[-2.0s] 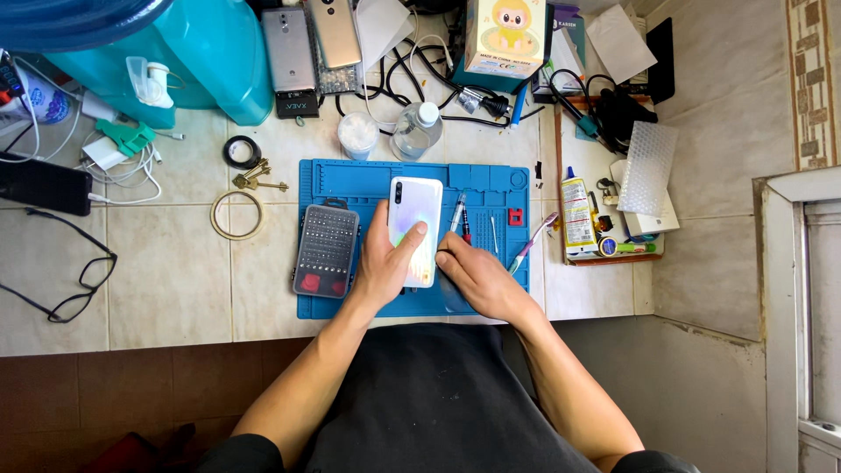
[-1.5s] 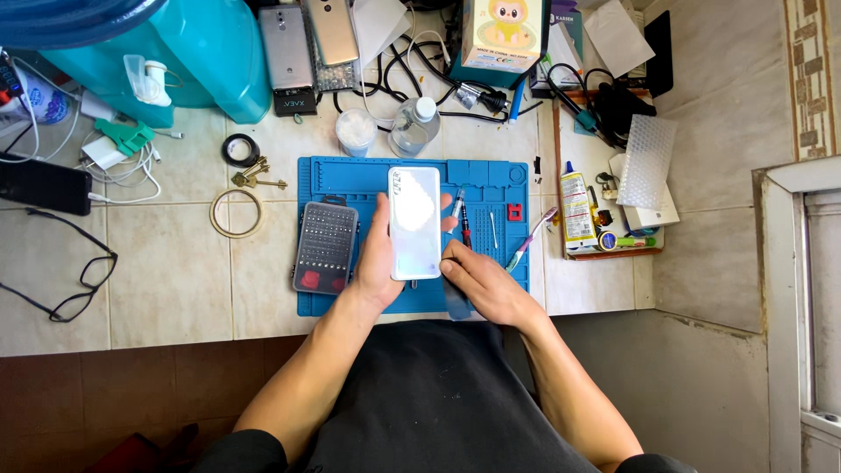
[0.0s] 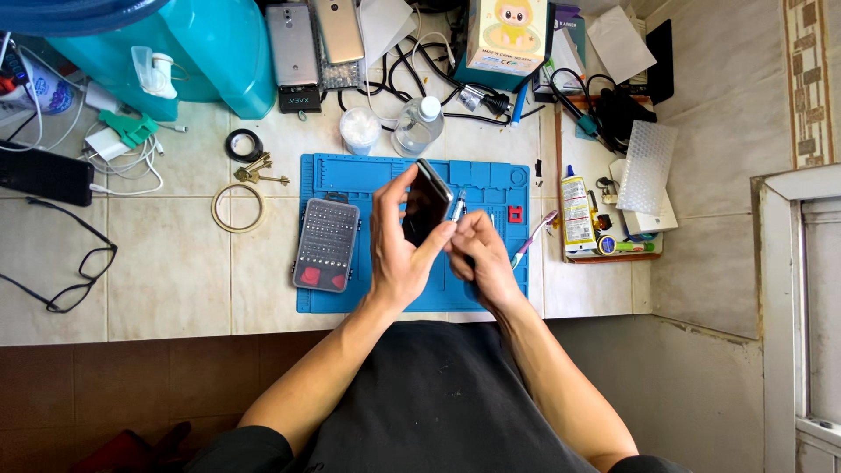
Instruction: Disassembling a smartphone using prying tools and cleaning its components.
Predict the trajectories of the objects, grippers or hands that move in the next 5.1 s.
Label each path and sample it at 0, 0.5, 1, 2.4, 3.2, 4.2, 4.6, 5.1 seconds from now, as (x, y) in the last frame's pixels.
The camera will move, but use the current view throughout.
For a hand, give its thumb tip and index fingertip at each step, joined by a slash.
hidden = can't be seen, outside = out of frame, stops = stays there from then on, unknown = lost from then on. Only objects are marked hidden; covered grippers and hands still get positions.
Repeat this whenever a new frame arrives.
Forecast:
white smartphone: (427, 204) (430, 211) (423, 220) (425, 216) (429, 216) (417, 215) (416, 227) (402, 240)
thin translucent plastic prying sheet: (470, 284) hidden hidden hidden hidden hidden hidden (455, 314)
left hand: (447, 222)/(407, 170) (456, 225)/(410, 163) (429, 216)/(416, 180) (432, 231)/(407, 173) (446, 238)/(405, 173) (423, 227)/(411, 184) (409, 204)/(451, 195) (405, 234)/(435, 212)
right hand: (455, 239)/(463, 236) (441, 239)/(434, 223) (449, 243)/(441, 228) (437, 276)/(437, 231) (453, 254)/(440, 235) (438, 267)/(435, 255) (492, 238)/(504, 212) (452, 280)/(442, 257)

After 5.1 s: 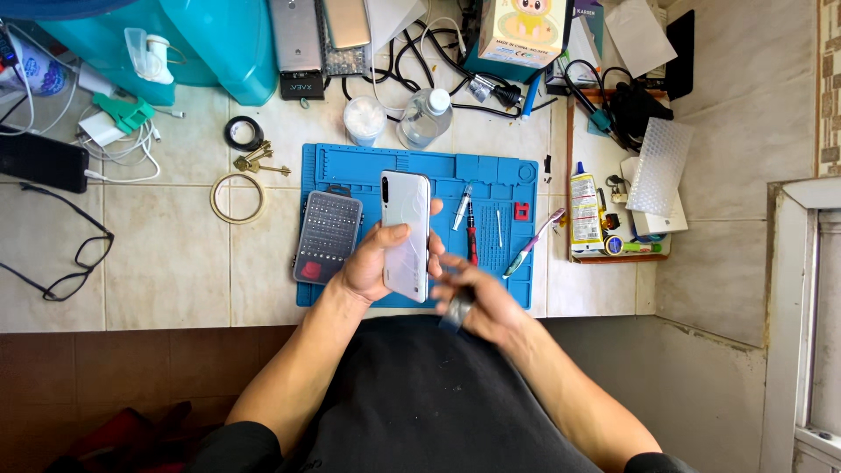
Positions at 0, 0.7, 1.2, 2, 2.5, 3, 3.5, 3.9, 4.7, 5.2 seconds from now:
white smartphone: (406, 235) (414, 243) (424, 244) (437, 245) (437, 240) (435, 241) (434, 255) (431, 255) (428, 235) (413, 222)
thin translucent plastic prying sheet: (457, 310) (485, 239) (488, 212) (501, 224) (500, 226) (488, 222) (507, 232) (488, 234) (459, 238) (459, 281)
left hand: (409, 230)/(441, 207) (423, 251)/(446, 228) (379, 237)/(450, 237) (407, 243)/(462, 222) (410, 247)/(457, 225) (418, 243)/(460, 226) (417, 239)/(460, 242) (403, 220)/(461, 246) (410, 191)/(442, 209) (373, 185)/(428, 176)
right hand: (455, 275)/(446, 251) (492, 224)/(475, 216) (478, 216)/(485, 198) (474, 226)/(472, 226) (471, 226)/(470, 228) (463, 223)/(462, 224) (474, 225)/(476, 227) (477, 229)/(482, 243) (454, 236)/(460, 260) (454, 246)/(460, 276)

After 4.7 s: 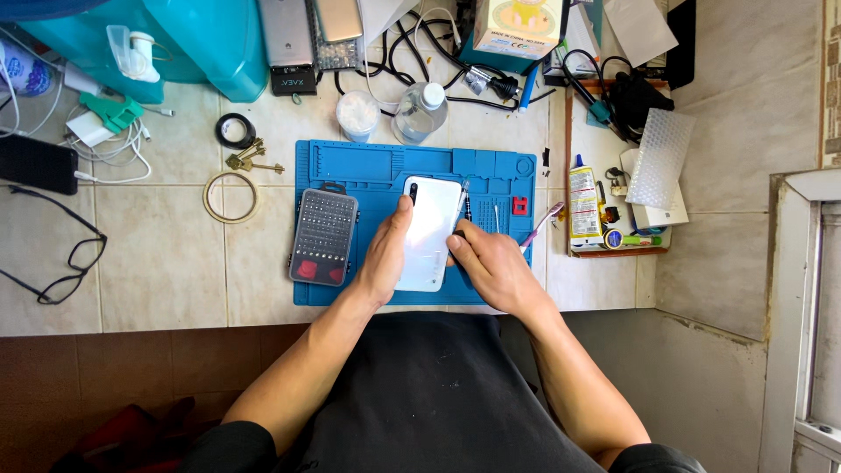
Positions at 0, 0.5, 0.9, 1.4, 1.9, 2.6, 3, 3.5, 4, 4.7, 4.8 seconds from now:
white smartphone: (427, 234) (412, 220) (397, 206) (396, 197) (399, 192) (400, 196) (399, 199) (406, 211) (388, 212) (367, 216) (358, 216)
thin translucent plastic prying sheet: (459, 236) (459, 279) (445, 274) (434, 279) (436, 279) (445, 277) (437, 280) (453, 286) (444, 277) (425, 278) (418, 277)
red and black precision screwdriver: (468, 210) (468, 210) (468, 210) (468, 210) (468, 210) (468, 210) (468, 210) (468, 210) (468, 210) (481, 233) (484, 234)
left hand: (408, 191)/(441, 207) (370, 183)/(426, 173) (346, 197)/(395, 161) (343, 190)/(387, 154) (342, 187)/(393, 150) (336, 189)/(396, 143) (332, 188)/(395, 147) (348, 192)/(405, 162) (324, 202)/(383, 165) (300, 206)/(358, 165) (296, 208)/(351, 168)
right hand: (454, 235)/(460, 258) (453, 244)/(460, 274) (452, 237)/(440, 278) (453, 241)/(438, 268) (451, 223)/(438, 254) (457, 232)/(443, 258) (456, 240)/(439, 267) (466, 250)/(463, 272) (512, 240)/(489, 250) (479, 258)/(489, 233) (485, 260)/(494, 233)

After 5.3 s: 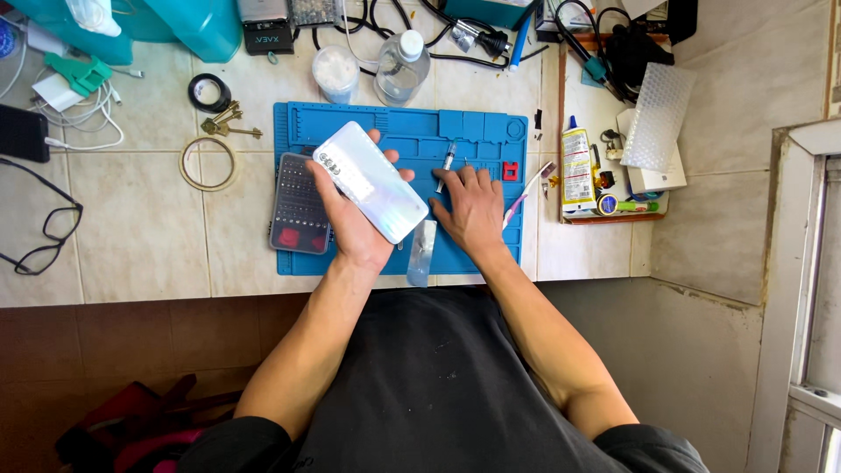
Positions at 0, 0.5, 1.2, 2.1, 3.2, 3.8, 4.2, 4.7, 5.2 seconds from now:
white smartphone: (371, 183) (388, 175) (379, 156) (358, 154) (364, 146) (364, 144) (363, 143) (356, 143) (375, 151)
thin translucent plastic prying sheet: (422, 254) (427, 254) (418, 235) (407, 233) (417, 226) (418, 223) (418, 222) (413, 221) (428, 233)
small syringe with green needle: (447, 164) (446, 175) (444, 205) (451, 219) (485, 234) (487, 232) (488, 228) (476, 204) hidden
left hand: (301, 166)/(368, 131) (327, 148)/(396, 125) (310, 127)/(384, 100) (289, 127)/(363, 99) (289, 120)/(365, 88) (289, 119)/(366, 86) (289, 118)/(365, 86) (283, 119)/(357, 86) (303, 130)/(378, 92)
right hand: (432, 203)/(436, 172) (441, 202)/(440, 178) (436, 233)/(447, 210) (437, 251)/(444, 230) (533, 265)/(495, 232) (531, 266)/(497, 231) (529, 264)/(496, 230) (475, 224)/(476, 203) (442, 195)/(424, 219)

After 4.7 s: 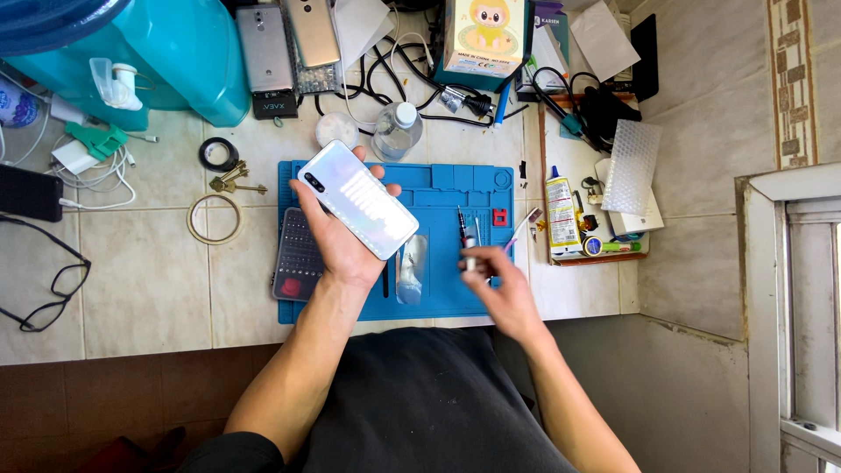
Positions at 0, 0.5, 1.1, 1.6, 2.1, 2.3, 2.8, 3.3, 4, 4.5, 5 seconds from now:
white smartphone: (357, 200) (375, 207) (388, 211) (400, 223) (402, 219) (402, 219) (395, 215) (382, 205) (403, 216) (407, 217) (387, 211)
thin translucent plastic prying sheet: (411, 269) (425, 280) (459, 269) (458, 270) (459, 268) (460, 270) (456, 278) (450, 275) (466, 277) (462, 279) (448, 280)
left hand: (292, 182)/(358, 149) (310, 191)/(377, 155) (318, 186)/(394, 160) (345, 178)/(430, 176) (348, 174)/(434, 175) (349, 174)/(434, 175) (347, 173)/(425, 170) (311, 191)/(385, 151) (350, 172)/(433, 170) (357, 173)/(439, 172) (324, 196)/(394, 161)
right hand: (469, 270)/(469, 249) (437, 245)/(422, 267) (462, 230)/(449, 265) (445, 238)/(451, 262) (446, 238)/(449, 261) (447, 239)/(450, 261) (441, 250)/(446, 275) (453, 241)/(442, 269) (453, 243)/(454, 268) (448, 246)/(449, 272) (447, 250)/(438, 280)

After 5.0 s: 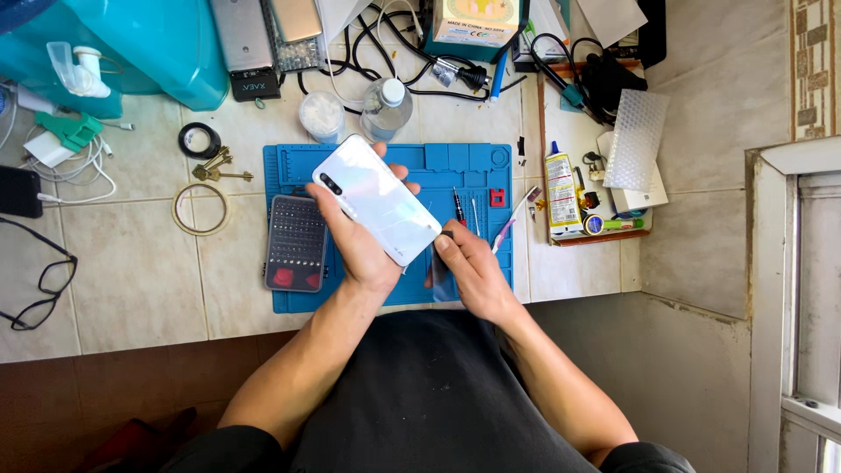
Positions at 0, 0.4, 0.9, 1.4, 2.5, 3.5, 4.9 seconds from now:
white smartphone: (377, 200) (369, 199) (371, 198) (375, 194) (364, 189) (332, 183) (341, 180)
thin translucent plastic prying sheet: (443, 269) (429, 279) (423, 282) (424, 283) (411, 275) (374, 273) (387, 267)
small syringe with green needle: hidden hidden hidden hidden hidden (449, 248) (474, 272)
left hand: (308, 187)/(382, 145) (296, 197)/(362, 144) (305, 188)/(370, 144) (308, 194)/(373, 142) (293, 189)/(356, 134) (256, 181)/(326, 130) (261, 179)/(330, 126)
right hand: (441, 239)/(433, 270) (429, 242)/(415, 275) (425, 248)/(418, 278) (428, 246)/(416, 277) (468, 228)/(431, 245) (434, 276)/(445, 248) (531, 296)/(483, 268)

